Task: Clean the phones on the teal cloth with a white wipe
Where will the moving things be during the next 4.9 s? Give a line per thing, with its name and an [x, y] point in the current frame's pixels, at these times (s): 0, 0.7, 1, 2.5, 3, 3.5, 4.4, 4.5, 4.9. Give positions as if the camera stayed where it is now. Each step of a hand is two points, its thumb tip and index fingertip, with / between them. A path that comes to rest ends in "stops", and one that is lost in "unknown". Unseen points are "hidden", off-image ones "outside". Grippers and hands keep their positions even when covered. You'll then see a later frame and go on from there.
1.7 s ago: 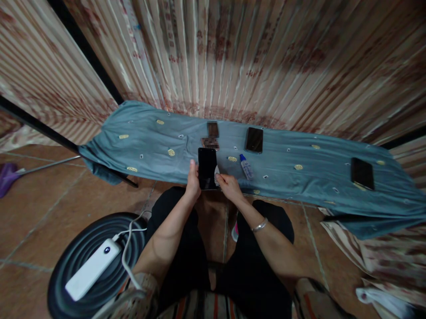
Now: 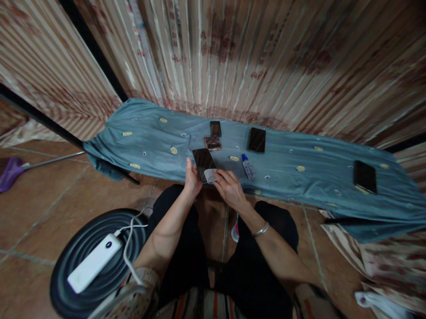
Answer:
smartphone with lavender back: [205, 166] [207, 165] [208, 165] [214, 175] [216, 177] [212, 173] [204, 167] [205, 166] [211, 170]
white wipe: [210, 175] [207, 178] [207, 175] [210, 162] [212, 160] [206, 174] [213, 175] [220, 176] [222, 181]
left hand: [188, 155]/[207, 157] [192, 157]/[207, 164] [194, 158]/[208, 163] [202, 161]/[210, 161] [209, 165]/[214, 167] unknown
right hand: [214, 181]/[211, 174] [206, 182]/[204, 172] [206, 178]/[204, 168] [213, 168]/[207, 160] [217, 166]/[211, 158] [207, 183]/[202, 175] [218, 182]/[213, 174] [222, 179]/[217, 173] [221, 178]/[219, 181]

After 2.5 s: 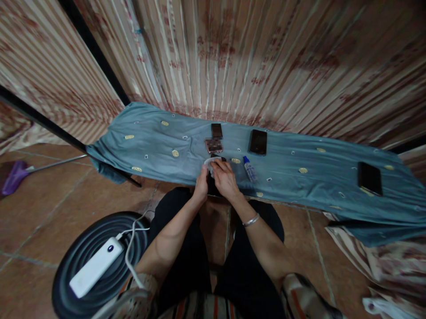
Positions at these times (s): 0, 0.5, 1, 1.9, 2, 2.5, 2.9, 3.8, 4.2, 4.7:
smartphone with lavender back: [216, 177] [218, 179] [214, 176] [206, 169] [207, 168] [212, 172] [214, 172] [218, 176] [225, 183] [226, 187]
white wipe: [212, 164] [214, 162] [208, 176] [215, 178] [222, 178] [224, 184] [226, 183] [222, 179] [225, 168] [223, 167]
right hand: [215, 170]/[208, 163] [219, 169]/[213, 160] [209, 186]/[204, 177] [220, 184]/[214, 177] [224, 181]/[218, 175] [222, 180]/[221, 184] [223, 178]/[222, 185] [222, 180]/[215, 173] [225, 176]/[220, 166] [227, 178]/[220, 165]

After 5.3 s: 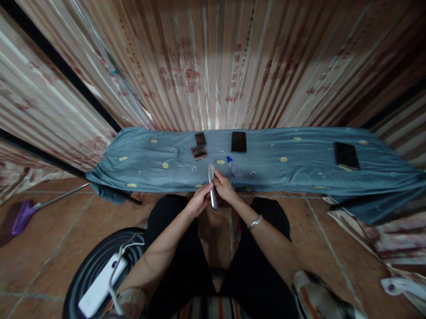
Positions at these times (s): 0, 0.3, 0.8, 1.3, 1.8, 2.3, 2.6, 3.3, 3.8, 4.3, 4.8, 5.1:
smartphone with lavender back: [212, 186] [211, 186] [210, 184] [209, 184] [206, 182] [207, 182] [211, 186] [203, 178] [204, 178] [204, 177] [197, 174] [192, 172]
white wipe: [212, 170] [212, 170] [211, 171] [211, 171] [208, 174] [206, 172] [210, 170] [207, 177] [208, 179] [207, 177] [204, 182] [201, 184]
left hand: [215, 183]/[217, 185] [215, 183]/[216, 182] [212, 180]/[214, 183] [208, 176]/[215, 179] [203, 174]/[211, 176] [208, 177]/[213, 181] [212, 180]/[215, 184] [205, 174]/[209, 179] [204, 174]/[209, 180] [206, 175]/[210, 180] [203, 172]/[201, 176] [194, 168]/[199, 176]
right hand: [212, 178]/[207, 168] [212, 178]/[206, 171] [212, 180]/[205, 175] [212, 180]/[204, 171] [210, 181]/[201, 175] [210, 183]/[201, 173] [212, 181]/[204, 172] [209, 185]/[199, 177] [210, 186]/[200, 178] [211, 185]/[200, 177] [209, 189]/[198, 182] [209, 190]/[198, 183]

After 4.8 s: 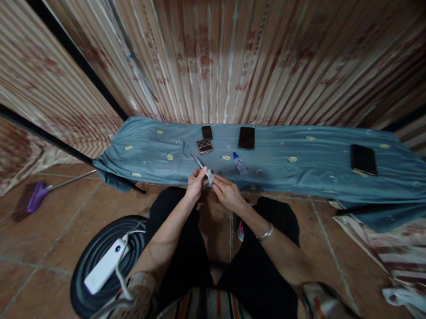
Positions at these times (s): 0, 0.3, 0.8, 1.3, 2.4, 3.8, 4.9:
smartphone with lavender back: [202, 168] [196, 166] [200, 167] [209, 169] [217, 177] [207, 176] [206, 170]
white wipe: [209, 176] [205, 178] [212, 175] [216, 170] [223, 170] [217, 189] [217, 191]
left hand: [208, 166]/[206, 171] [199, 162]/[203, 170] [196, 161]/[203, 165] [207, 167]/[210, 169] [216, 174]/[219, 175] [207, 166]/[197, 160] [212, 171]/[206, 168]
right hand: [213, 185]/[203, 176] [214, 185]/[203, 177] [214, 184]/[206, 184] [215, 179]/[209, 170] [222, 170]/[217, 166] [213, 181]/[211, 187] [211, 185]/[210, 187]

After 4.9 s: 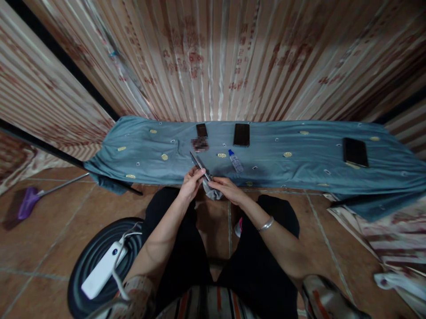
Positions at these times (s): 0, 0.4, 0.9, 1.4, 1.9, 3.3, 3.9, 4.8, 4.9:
smartphone with lavender back: [201, 168] [200, 169] [205, 169] [215, 179] [216, 180] [206, 167] [202, 166] stops
white wipe: [212, 190] [212, 190] [210, 174] [215, 165] [217, 164] [211, 172] [216, 178] [216, 189] [217, 189]
left hand: [207, 169]/[201, 167] [207, 170]/[197, 163] [207, 169]/[208, 171] [215, 178]/[218, 175] [217, 179]/[218, 172] [209, 169]/[207, 167] [205, 165]/[194, 160] [210, 167]/[187, 153] [210, 166]/[187, 153]
right hand: [206, 184]/[206, 186] [207, 183]/[210, 188] [210, 180]/[202, 173] [216, 174]/[209, 165] [217, 172]/[211, 165] [211, 182]/[203, 174] [210, 180]/[209, 182] stops

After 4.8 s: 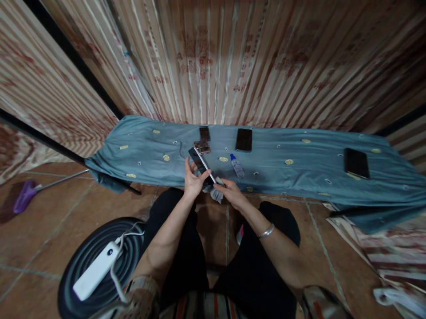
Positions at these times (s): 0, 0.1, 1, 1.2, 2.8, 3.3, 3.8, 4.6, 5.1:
smartphone with lavender back: [202, 167] [202, 168] [209, 167] [217, 165] [244, 138] stops
white wipe: [217, 193] [217, 193] [219, 194] [225, 189] hidden hidden [246, 159] [218, 161] [213, 161]
left hand: [212, 170]/[190, 155] [212, 170]/[190, 155] [213, 170]/[196, 158] [218, 168]/[202, 155] [244, 153]/[238, 153] [240, 152]/[237, 151] [238, 151]/[234, 146] [218, 157]/[218, 161] [212, 158]/[210, 164]
right hand: [211, 185]/[211, 185] [212, 184]/[212, 186] [216, 183]/[218, 190] [222, 177]/[222, 184] unknown

